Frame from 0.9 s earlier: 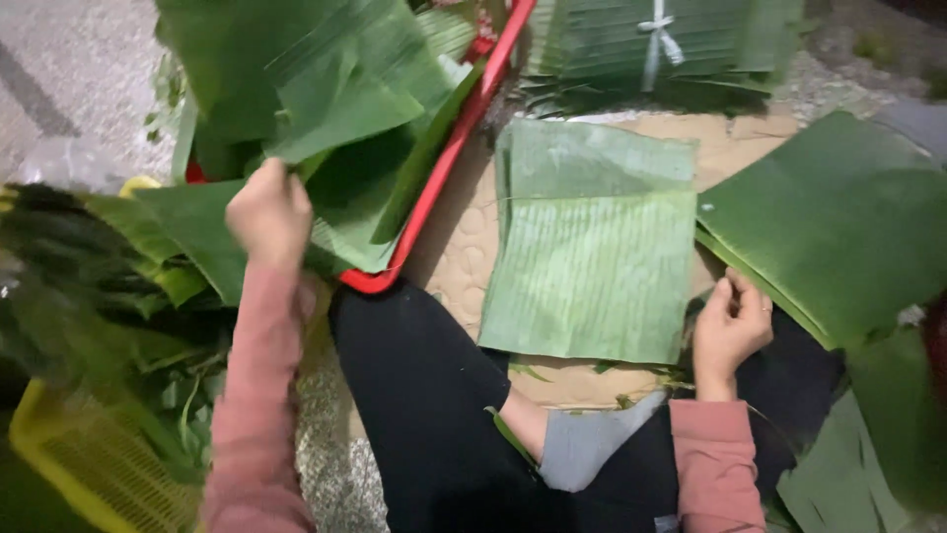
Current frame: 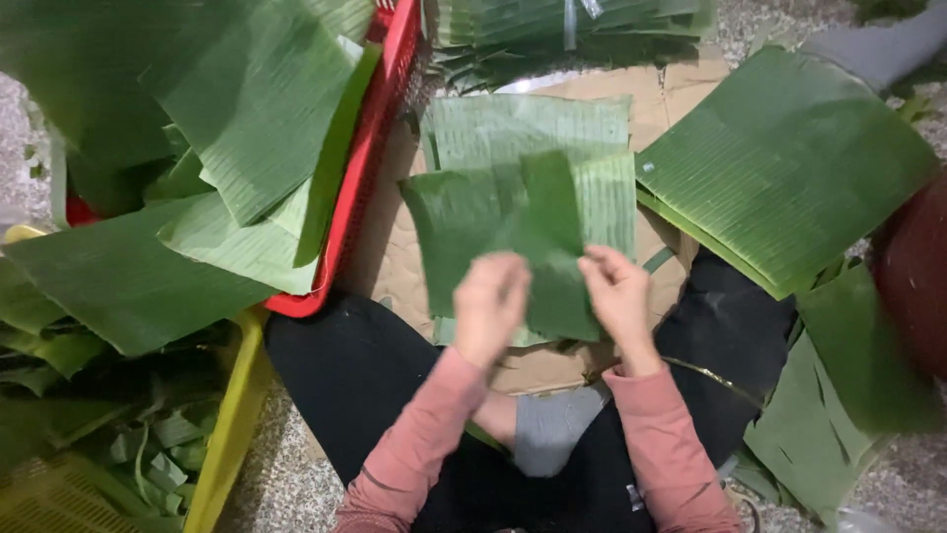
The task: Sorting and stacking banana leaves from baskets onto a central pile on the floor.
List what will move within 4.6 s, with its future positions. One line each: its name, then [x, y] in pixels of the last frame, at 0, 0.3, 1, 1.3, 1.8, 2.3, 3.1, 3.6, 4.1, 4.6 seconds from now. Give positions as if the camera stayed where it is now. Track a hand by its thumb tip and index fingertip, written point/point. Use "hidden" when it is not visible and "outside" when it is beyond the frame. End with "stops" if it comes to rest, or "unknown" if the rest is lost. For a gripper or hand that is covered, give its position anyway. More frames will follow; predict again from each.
dark green square banana leaf: [503, 244] [535, 233] stops
slant-edged banana leaf with pale underside: [244, 241] [244, 241] [244, 241] [244, 241] [244, 241] [256, 238] [406, 382] [501, 464] [542, 396] [548, 288]
left hand: [524, 280]/[525, 267] [465, 250]/[464, 235] [554, 359]/[574, 278] [548, 330]/[544, 255] [253, 179]/[250, 181] [252, 166]/[216, 154] [488, 444]/[496, 413] [463, 494]/[477, 472] [466, 379]/[447, 332] [472, 304]/[472, 301]
right hand: [587, 266]/[589, 253] [633, 258]/[635, 248] [632, 250]/[651, 240] [644, 247]/[649, 239] [645, 240]/[646, 234] [651, 240]/[649, 233] [553, 298]/[608, 252] [602, 408]/[594, 393] [637, 349]/[661, 340] [629, 283]/[643, 268]

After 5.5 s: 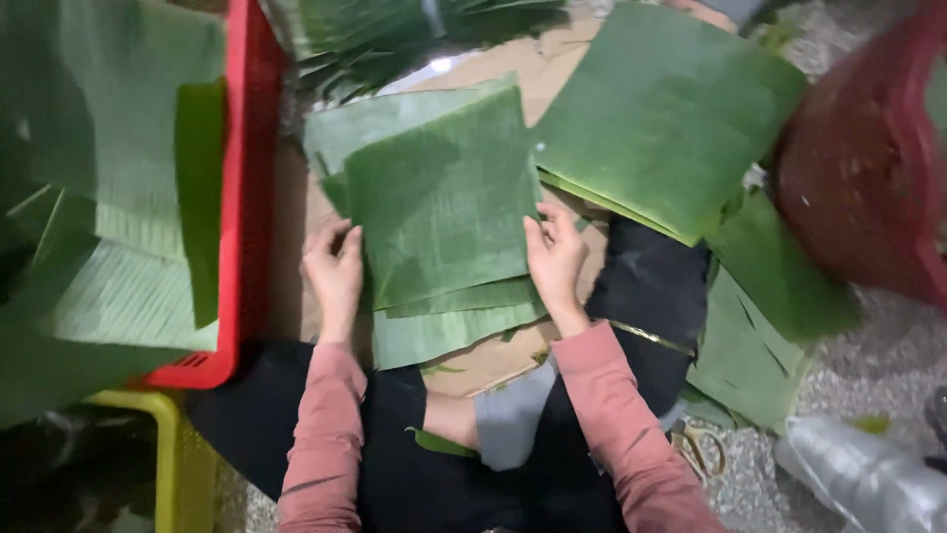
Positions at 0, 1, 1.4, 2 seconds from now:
slant-edged banana leaf with pale underside: [441, 200] [462, 199] stops
glossy bright green banana leaf: [780, 269] [790, 262] [810, 304] [562, 372]
left hand: [357, 232]/[348, 225] [354, 230]/[353, 221] [466, 289]/[484, 288] [502, 337]/[469, 308]
right hand: [531, 223]/[540, 208] [757, 267]/[773, 246] [851, 353]/[860, 345] [695, 463]/[639, 445]

